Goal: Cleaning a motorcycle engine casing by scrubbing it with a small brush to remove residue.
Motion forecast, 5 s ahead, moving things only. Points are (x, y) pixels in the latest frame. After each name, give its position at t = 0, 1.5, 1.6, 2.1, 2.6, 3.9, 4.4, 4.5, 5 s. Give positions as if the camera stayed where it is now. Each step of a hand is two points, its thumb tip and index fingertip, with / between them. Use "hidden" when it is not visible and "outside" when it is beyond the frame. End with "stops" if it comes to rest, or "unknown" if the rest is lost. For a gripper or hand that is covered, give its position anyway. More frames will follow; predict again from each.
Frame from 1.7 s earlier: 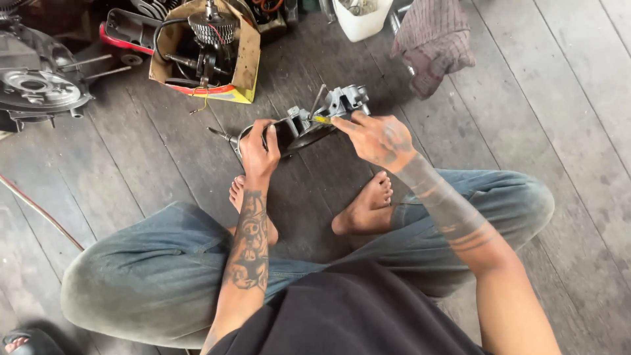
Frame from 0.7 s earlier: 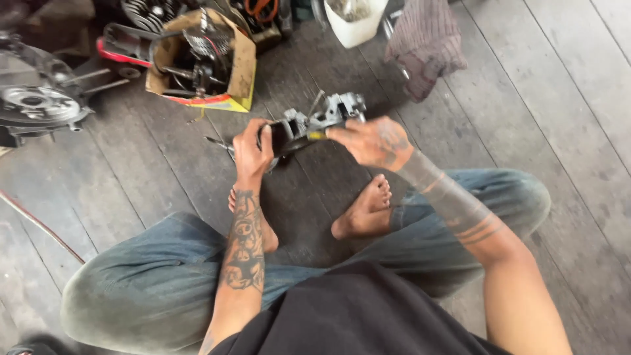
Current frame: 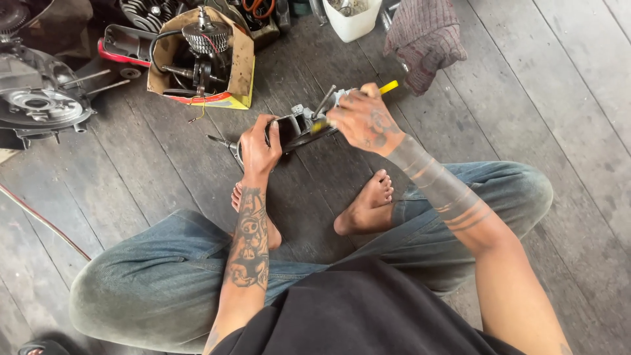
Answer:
grey metal engine casing: (309, 125) (304, 124) (303, 125) (300, 122) (304, 121) (321, 117) (312, 117) (312, 113) (312, 119)
small yellow brush: (355, 106) (351, 110) (350, 113) (346, 105) (355, 107) (381, 111) (397, 128) (386, 109) (385, 116)
right hand: (325, 122)/(337, 125) (326, 112)/(329, 117) (326, 123)/(330, 127) (323, 111)/(323, 115) (333, 112)/(333, 112) (365, 110)/(361, 92) (386, 125)/(377, 112) (375, 111)/(364, 99) (373, 113)/(366, 112)

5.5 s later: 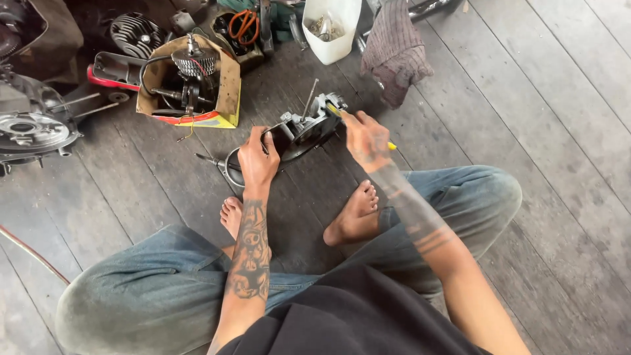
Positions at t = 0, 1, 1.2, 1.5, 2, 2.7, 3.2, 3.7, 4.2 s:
grey metal engine casing: (301, 132) (291, 135) (290, 135) (294, 135) (295, 138) (295, 138) (298, 139) (288, 134) (288, 134)
small yellow brush: (361, 126) (351, 132) (374, 131) (354, 120) (351, 129) (354, 123) (359, 124) (370, 112) (356, 91)
left hand: (266, 136)/(269, 134) (253, 138)/(256, 136) (252, 136)/(255, 134) (256, 136)/(258, 133) (259, 138)/(261, 135) (260, 137)/(262, 134) (264, 137)/(266, 133) (251, 137)/(254, 132) (249, 137)/(252, 134)
right hand: (352, 126)/(344, 116) (345, 136)/(335, 124) (371, 134)/(364, 121) (342, 119)/(333, 108) (337, 126)/(336, 115) (342, 123)/(335, 120) (348, 126)/(338, 115) (359, 111)/(347, 102) (342, 97)/(337, 93)

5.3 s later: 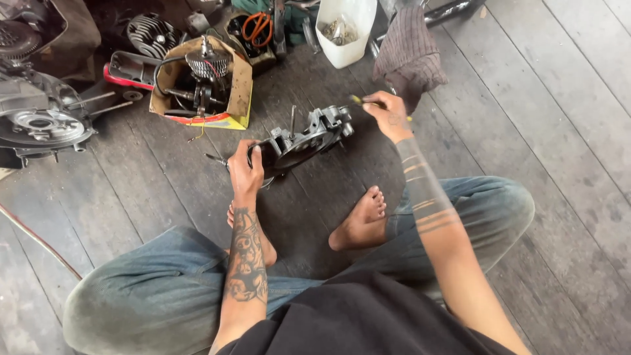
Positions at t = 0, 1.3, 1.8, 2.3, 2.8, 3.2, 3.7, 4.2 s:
small yellow brush: (381, 108) (367, 131) (369, 132) (357, 129) (369, 135) (362, 138) (361, 140) (365, 154)
right hand: (364, 108)/(364, 103) (355, 130)/(351, 126) (358, 130)/(353, 119) (350, 127)/(345, 118) (357, 132)/(352, 124) (346, 134)/(347, 118) (353, 141)/(347, 130) (356, 144)/(352, 136)

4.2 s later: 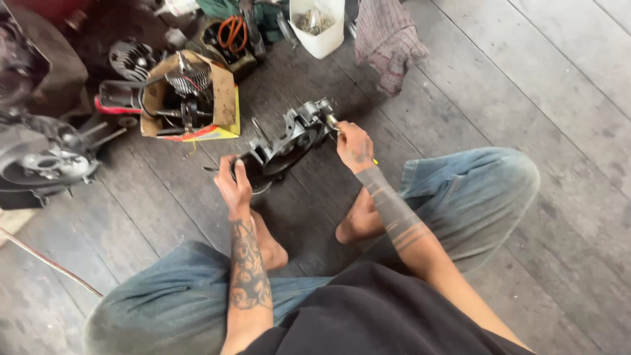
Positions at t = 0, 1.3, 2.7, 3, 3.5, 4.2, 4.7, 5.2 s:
grey metal engine casing: (284, 144) (303, 149) (301, 147) (302, 145) (300, 146) (301, 145) stops
small yellow brush: (352, 139) (363, 139) (346, 126) stops
left hand: (234, 156)/(239, 154) (261, 176)/(263, 169) (304, 155)/(286, 160) (304, 154)/(283, 162) (300, 153)/(282, 163) stops
right hand: (341, 130)/(336, 123) (345, 128)/(355, 131) (338, 125)/(335, 114) (342, 124)/(337, 114) (338, 116)/(334, 108) (341, 122)/(335, 110) (346, 129)/(339, 119) (343, 121)/(338, 118)

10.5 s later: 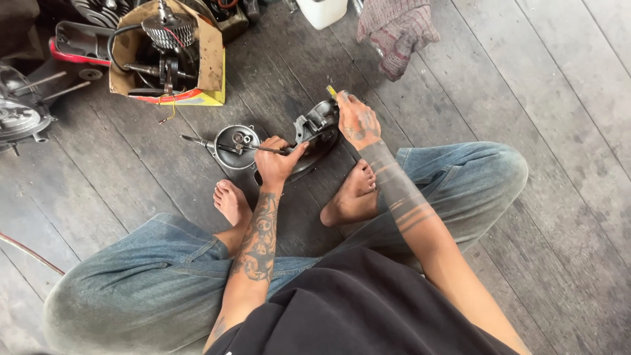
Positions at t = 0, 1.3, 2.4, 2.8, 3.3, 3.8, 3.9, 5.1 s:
small yellow brush: (350, 112) (361, 123) (362, 116) (353, 117) (364, 134) (385, 107) (376, 106) (396, 59)
left hand: (307, 144)/(288, 154) (306, 147)/(286, 153) (308, 145)/(286, 153) (308, 145)/(287, 153) (305, 144)/(284, 151) (293, 143)/(275, 150) stops
right hand: (344, 108)/(343, 101) (354, 120)/(350, 111) (357, 113)/(353, 111) (350, 112)/(345, 109) (350, 121)/(350, 117) (371, 107)/(369, 98) (361, 110)/(359, 105) (364, 71)/(367, 65)

